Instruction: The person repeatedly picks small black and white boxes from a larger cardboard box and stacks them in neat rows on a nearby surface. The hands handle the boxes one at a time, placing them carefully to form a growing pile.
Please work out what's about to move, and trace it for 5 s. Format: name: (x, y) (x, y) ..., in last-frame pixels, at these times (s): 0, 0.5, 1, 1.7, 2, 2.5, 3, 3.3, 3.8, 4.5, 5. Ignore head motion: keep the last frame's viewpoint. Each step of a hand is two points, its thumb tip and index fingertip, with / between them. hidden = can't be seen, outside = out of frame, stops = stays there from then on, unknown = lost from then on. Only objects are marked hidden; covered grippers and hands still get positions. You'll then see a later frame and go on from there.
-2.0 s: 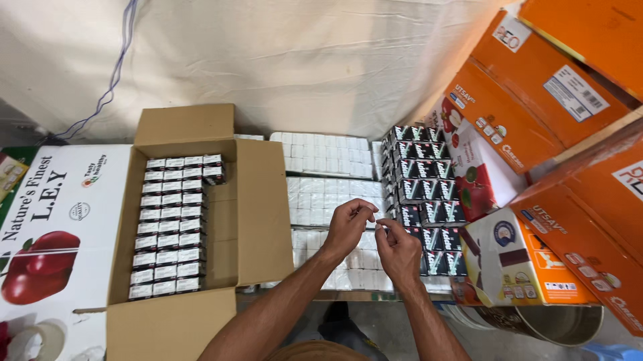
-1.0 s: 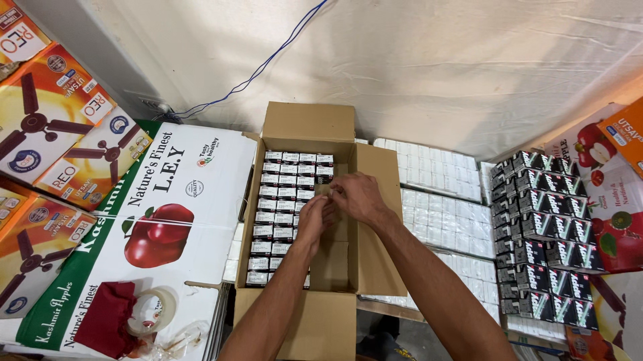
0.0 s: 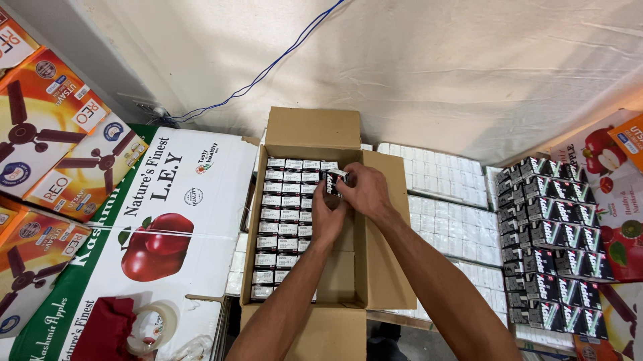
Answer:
small black and white box: (334, 182) (392, 210) (503, 267) (558, 271) (557, 260) (553, 260) stops
small black and white box: (329, 165) (329, 165) (329, 165) (329, 165) (329, 165) (329, 165) (329, 165) (329, 165) (329, 165) (323, 170) (323, 178)
left hand: (345, 200)/(326, 182) (382, 213)/(385, 211) (486, 264)/(492, 262) (556, 277)/(541, 269) (563, 273)/(545, 263) (551, 265)/(537, 257) (491, 256)/(484, 236) (430, 241)/(427, 222) (342, 212)/(342, 199) (315, 170)/(329, 174) (314, 179)/(327, 181)
right hand: (334, 182)/(345, 172) (399, 232)/(403, 196) (503, 291)/(523, 257) (566, 296)/(570, 265) (564, 281)/(572, 252) (572, 276)/(574, 251) (502, 256)/(502, 236) (431, 239)/(428, 222) (349, 210)/(344, 196) (333, 177)/(327, 164) (335, 187)/(331, 173)

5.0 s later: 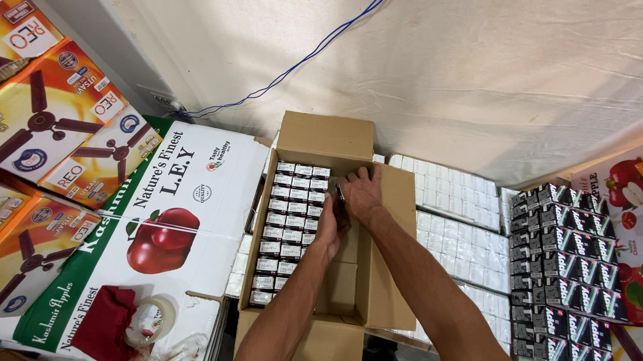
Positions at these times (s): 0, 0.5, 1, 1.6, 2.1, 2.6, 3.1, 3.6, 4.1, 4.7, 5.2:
small black and white box: (337, 188) (371, 194) (458, 249) (554, 328) (597, 338) (607, 334) (611, 335) stops
small black and white box: (308, 307) (308, 307) (308, 307) (308, 307) (308, 307) (308, 307) (308, 307) (308, 307) (308, 307) (308, 307) (306, 285)
left hand: (327, 190)/(340, 192) (371, 206)/(360, 196) (462, 256)/(453, 255) (550, 315)/(546, 323) (592, 324)/(586, 324) (620, 330)/(607, 327) (620, 330)/(619, 331) (594, 346)/(600, 337) (451, 274)/(458, 262) (316, 276)/(321, 265) (300, 291)/(298, 292)
right hand: (347, 198)/(344, 184) (371, 213)/(383, 184) (465, 275)/(483, 248) (562, 349)/(600, 331) outside outside/(639, 358) outside/(631, 360) outside/(609, 352) (486, 295)/(496, 272) (336, 289)/(328, 282) (305, 300)/(317, 296)

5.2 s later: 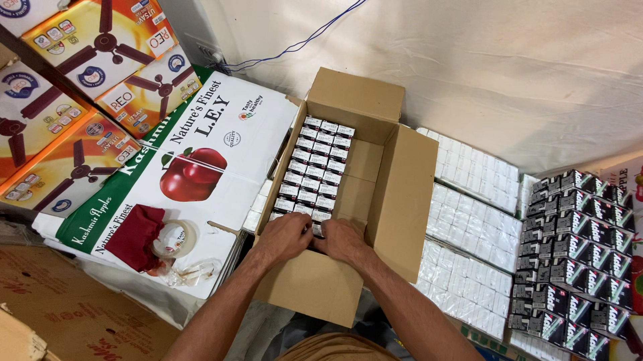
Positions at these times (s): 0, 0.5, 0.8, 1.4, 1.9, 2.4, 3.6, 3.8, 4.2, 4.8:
small black and white box: (316, 230) (317, 231) (320, 232) (409, 245) (514, 294) (575, 338) (597, 322) (605, 324) (600, 313) (600, 313)
left hand: (310, 228)/(309, 231) (311, 226)/(312, 226) (316, 229)/(319, 225) (397, 251)/(406, 227) (508, 301)/(517, 271) (583, 348)/(570, 323) (613, 319)/(596, 309) (595, 328)/(599, 324) (524, 296)/(533, 288) (371, 224)/(379, 218)
right hand: (314, 241)/(325, 242) (310, 243)/(323, 234) (317, 245)/(334, 234) (431, 264)/(438, 243) (549, 312)/(546, 279) (583, 358)/(602, 332) (605, 348)/(607, 335) (610, 351)/(607, 340) (532, 305)/(529, 295) (383, 237)/(376, 224)

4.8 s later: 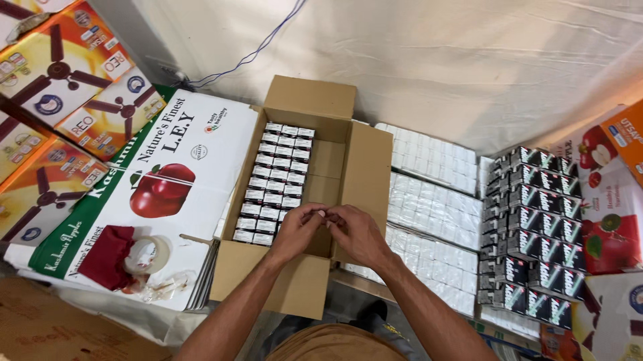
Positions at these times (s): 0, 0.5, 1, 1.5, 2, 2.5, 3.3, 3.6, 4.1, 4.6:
small black and white box: (285, 229) (287, 228) (287, 226) (310, 207) (402, 226) (491, 279) (520, 265) (524, 267) stops
left hand: (322, 214)/(331, 208) (273, 222)/(277, 223) (274, 228)/(282, 219) (300, 210)/(303, 190) (397, 226)/(399, 206) (487, 282)/(488, 257) (512, 268)/(507, 259) (502, 273)/(504, 256) (437, 250)/(442, 239) (341, 223)/(348, 213)
right hand: (333, 225)/(326, 214) (295, 235)/(291, 221) (286, 233)/(292, 218) (315, 201)/(314, 189) (403, 246)/(417, 212) (498, 303)/(517, 272) (526, 284)/(530, 265) (533, 281)/(532, 258) (473, 246)/(468, 229) (352, 220)/(351, 203)

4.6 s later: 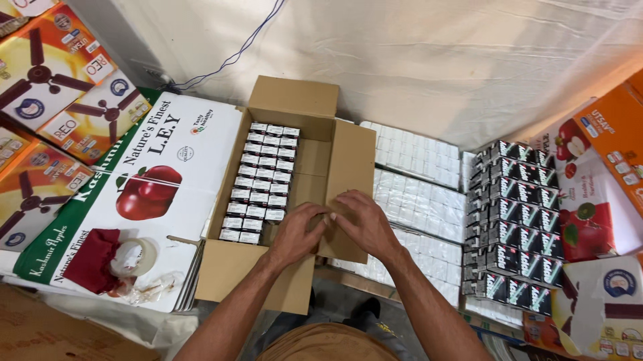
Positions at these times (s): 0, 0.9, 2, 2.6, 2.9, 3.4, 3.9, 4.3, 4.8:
small black and white box: (274, 215) (274, 215) (347, 202) (465, 252) (508, 291) (545, 296) stops
left hand: (324, 220)/(331, 211) (267, 223)/(267, 206) (343, 199)/(344, 185) (453, 263)/(459, 232) (500, 298)/(498, 270) (544, 296)/(528, 285) (547, 293)/(540, 291) (536, 304)/(542, 296) (423, 243)/(428, 230)
right hand: (335, 218)/(333, 201) (277, 224)/(281, 209) (347, 226)/(354, 185) (472, 279)/(484, 240) (511, 312)/(525, 281) (542, 325)/(558, 294) (528, 321)/(532, 310) (525, 318)/(522, 307) (432, 249)/(430, 233)

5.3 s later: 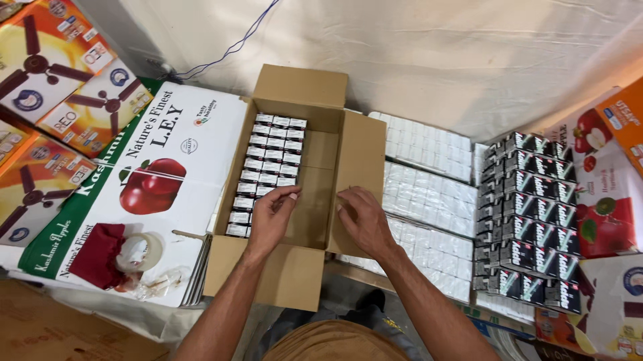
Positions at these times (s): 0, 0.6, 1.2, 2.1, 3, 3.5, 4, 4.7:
small black and white box: (284, 199) (281, 197) (282, 193) (320, 185) (503, 279) (547, 291) (549, 289) (558, 291)
left hand: (295, 197)/(300, 188) (274, 210)/(274, 194) (280, 211)/(279, 186) (321, 196)/(315, 166) (487, 281)/(482, 260) (515, 301)/(522, 288) (519, 301)/(520, 285) (454, 246)/(463, 241)
right hand: (340, 208)/(338, 196) (290, 209)/(288, 193) (285, 205)/(291, 191) (315, 206)/(326, 168) (496, 300)/(503, 264) (545, 315)/(544, 280) (547, 313)/(541, 282) (467, 252)/(465, 235)

